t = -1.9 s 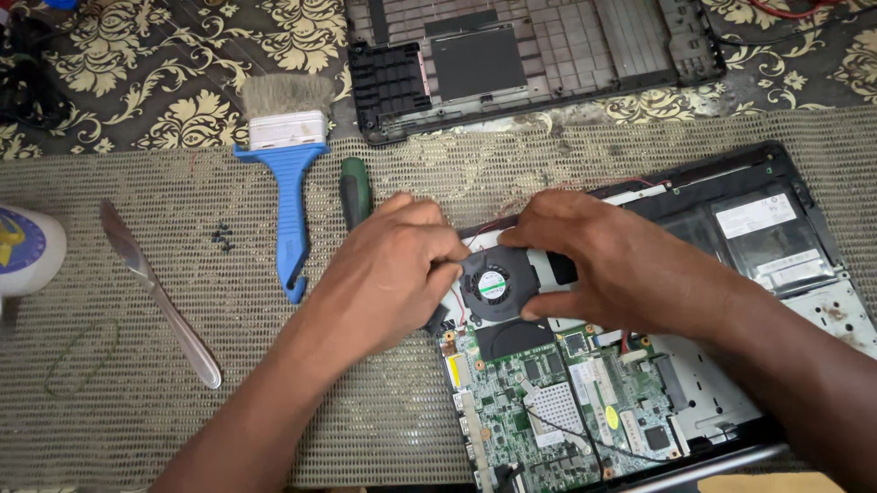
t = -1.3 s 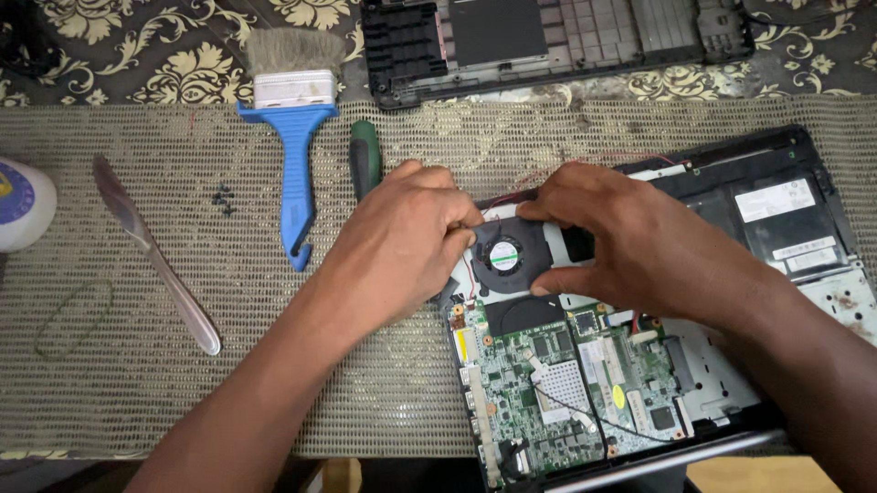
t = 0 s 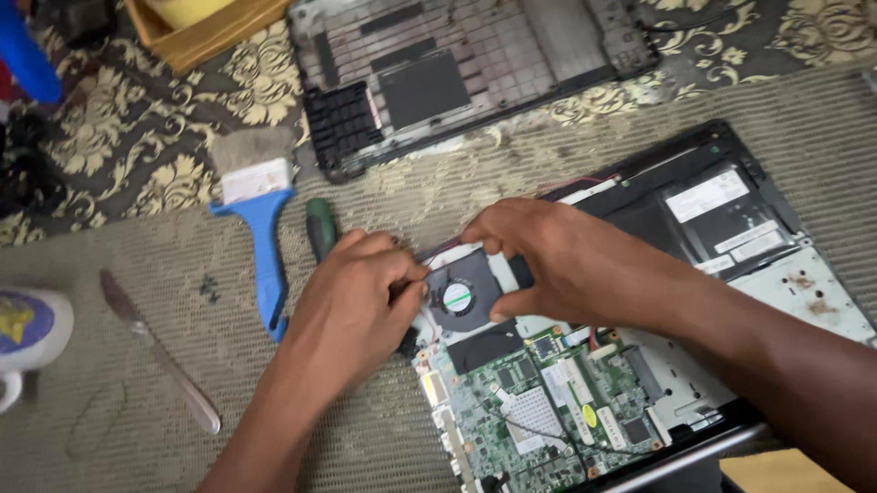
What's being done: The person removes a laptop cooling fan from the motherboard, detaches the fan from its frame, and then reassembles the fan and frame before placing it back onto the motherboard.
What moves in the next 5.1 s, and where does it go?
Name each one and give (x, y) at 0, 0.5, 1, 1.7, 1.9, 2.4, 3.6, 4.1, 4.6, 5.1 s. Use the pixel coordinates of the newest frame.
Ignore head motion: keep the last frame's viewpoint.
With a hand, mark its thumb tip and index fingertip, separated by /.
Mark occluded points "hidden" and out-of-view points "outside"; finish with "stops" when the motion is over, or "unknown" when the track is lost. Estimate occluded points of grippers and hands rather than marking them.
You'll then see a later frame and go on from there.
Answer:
black laptop cooling fan: (462, 293) (461, 294) (460, 294) (459, 295) (457, 293) (460, 291) (459, 294) (438, 280) (441, 254) (430, 255)
left hand: (424, 287)/(420, 284) (422, 289)/(416, 291) (418, 290)/(418, 292) (418, 291)/(415, 286) (420, 288)/(419, 281) (420, 287)/(417, 282) (415, 283)/(417, 285) (395, 273)/(399, 278) (388, 286)/(392, 297) (384, 255)/(403, 281)
right hand: (503, 325)/(468, 246) (509, 327)/(470, 243) (496, 324)/(469, 252) (508, 309)/(468, 249) (504, 312)/(466, 252) (508, 252)/(468, 248) (487, 274)/(477, 257) (486, 282)/(469, 262) (487, 246)/(470, 223) (476, 241)/(473, 245)

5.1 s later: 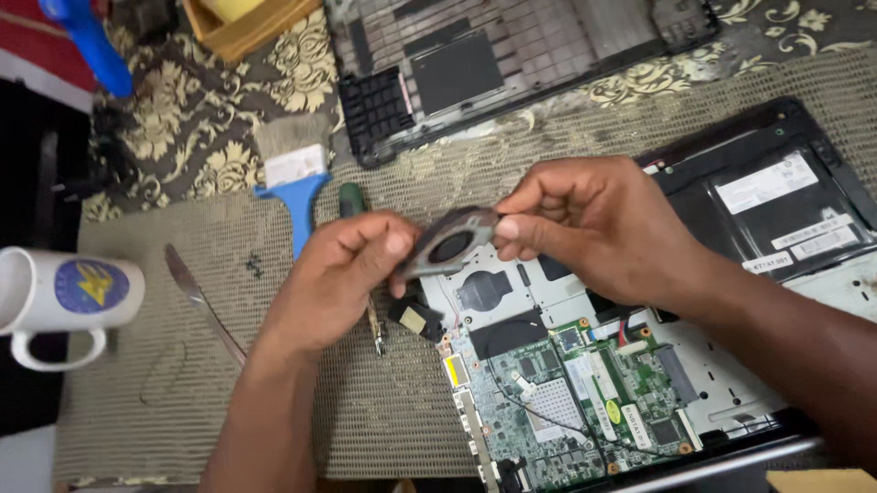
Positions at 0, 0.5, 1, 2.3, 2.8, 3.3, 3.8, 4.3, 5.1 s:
black laptop cooling fan: (451, 244) (453, 239) (492, 202) (475, 221) stops
left hand: (405, 242)/(424, 268) (417, 242)/(421, 228) (448, 247)/(446, 204) (446, 238)/(441, 226) (435, 230)/(440, 219) (430, 228)/(444, 216) (432, 230)/(441, 218) (437, 247)/(431, 231) (470, 281)/(433, 190)
right hand: (498, 231)/(495, 234) (519, 184)/(503, 201) (520, 207)/(508, 170) (503, 208)/(480, 196) (516, 201)/(479, 182) (509, 229)/(475, 176) (509, 226)/(478, 177) (510, 215)/(484, 189) (503, 241)/(476, 174)

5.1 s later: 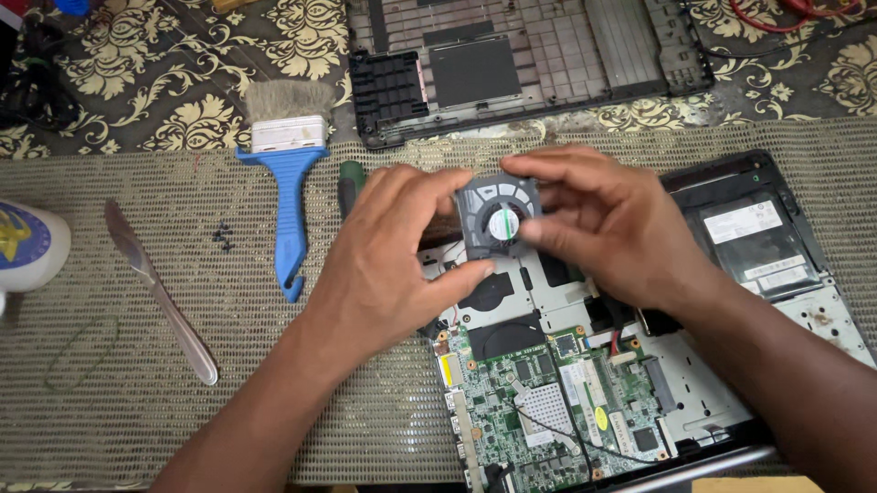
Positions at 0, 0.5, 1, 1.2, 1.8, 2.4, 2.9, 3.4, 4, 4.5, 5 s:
black laptop cooling fan: (499, 216) (495, 268) (490, 276) (492, 277) (490, 284) (488, 285) (482, 286) (502, 278) (517, 281) (510, 281) (509, 282)
left hand: (488, 274)/(465, 176) (353, 146)/(321, 117) (322, 123)/(292, 102) (332, 128)/(301, 106) (340, 132)/(307, 110) (367, 146)/(333, 123) (381, 156)/(347, 130) (513, 335)/(499, 261) (525, 314)/(525, 256) (525, 313)/(515, 262) (517, 309)/(520, 261)
right hand: (525, 238)/(508, 167) (506, 319)/(480, 227) (512, 325)/(481, 233) (509, 339)/(477, 241) (500, 332)/(465, 249) (497, 326)/(465, 250) (495, 336)/(460, 252) (538, 250)/(522, 236) (543, 248)/(533, 228) (541, 258)/(525, 231) (536, 260)/(524, 235)

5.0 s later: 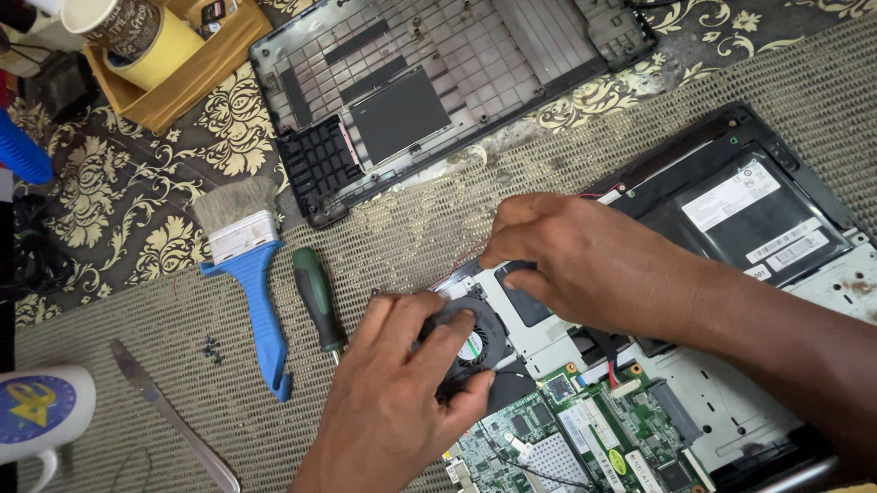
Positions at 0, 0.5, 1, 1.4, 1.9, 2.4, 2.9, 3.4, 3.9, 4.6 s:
left hand: (485, 364)/(470, 317) (488, 367)/(470, 326) (489, 376)/(480, 334) (499, 374)/(483, 331) (492, 383)/(461, 329) (420, 341)/(428, 301) (424, 346)/(407, 341) (375, 313)/(385, 349) (390, 317)/(392, 349) (453, 376)/(438, 308)
right hand: (503, 295)/(483, 271) (507, 289)/(480, 268) (512, 284)/(487, 265) (509, 284)/(486, 264) (521, 322)/(492, 270) (512, 370)/(461, 303) (487, 396)/(423, 313) (495, 388)/(435, 308) (491, 391)/(431, 309) (467, 402)/(437, 299)

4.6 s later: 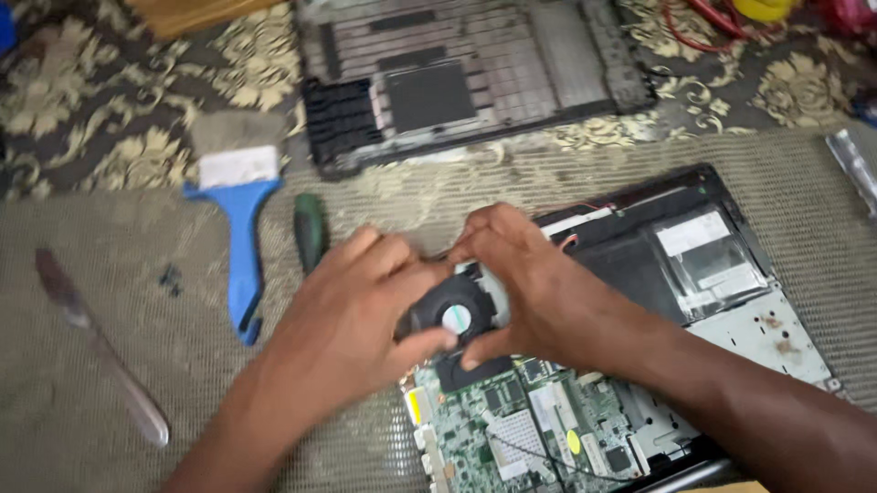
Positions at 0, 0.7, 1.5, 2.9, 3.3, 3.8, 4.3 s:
black laptop cooling fan: (454, 314) (469, 312) (468, 313) (468, 305) (474, 305) (460, 264) (468, 310)
left hand: (449, 344)/(444, 278) (474, 349)/(465, 283) (478, 355)/(473, 293) (477, 345)/(476, 284) (487, 341)/(485, 281) (479, 300)/(441, 205) (416, 307)/(430, 279)
right hand: (458, 371)/(452, 266) (519, 336)/(509, 245) (518, 335)/(508, 247) (518, 336)/(510, 249) (517, 333)/(509, 250) (490, 294)/(486, 254) (490, 288)/(467, 270)

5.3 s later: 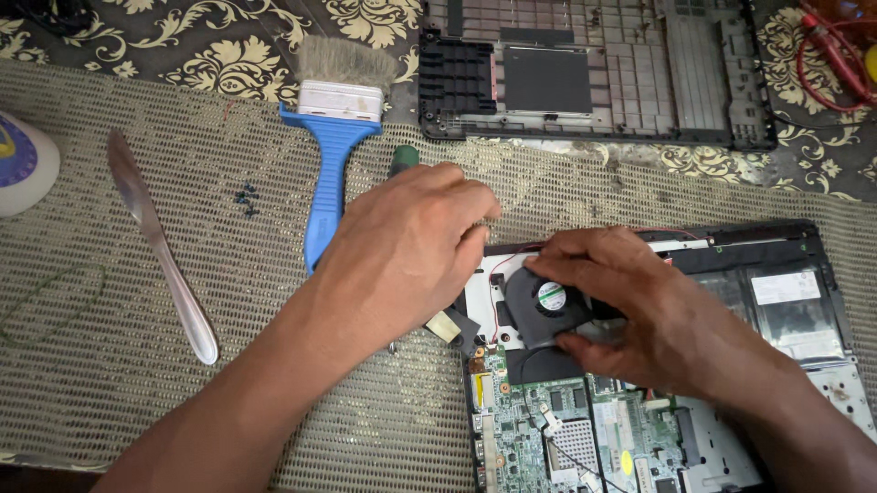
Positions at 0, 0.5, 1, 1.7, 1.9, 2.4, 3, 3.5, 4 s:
black laptop cooling fan: (547, 301) (542, 304) (617, 246) (636, 232) (651, 224) (664, 185) (545, 313) stops
left hand: (483, 231)/(477, 236) (492, 237)/(475, 229) (480, 285)/(482, 300) (489, 283)/(480, 292) (507, 268)/(517, 259) (519, 260)/(500, 266) (498, 272)/(496, 261) (503, 238)/(486, 245) (507, 226)/(497, 226)
right hand: (561, 344)/(535, 263) (550, 342)/(526, 252) (616, 287)/(621, 197) (625, 254)/(642, 161) (636, 246)/(662, 193) (679, 205)/(654, 176) (549, 358)/(529, 257) (542, 352)/(512, 272) (540, 352)/(516, 268)

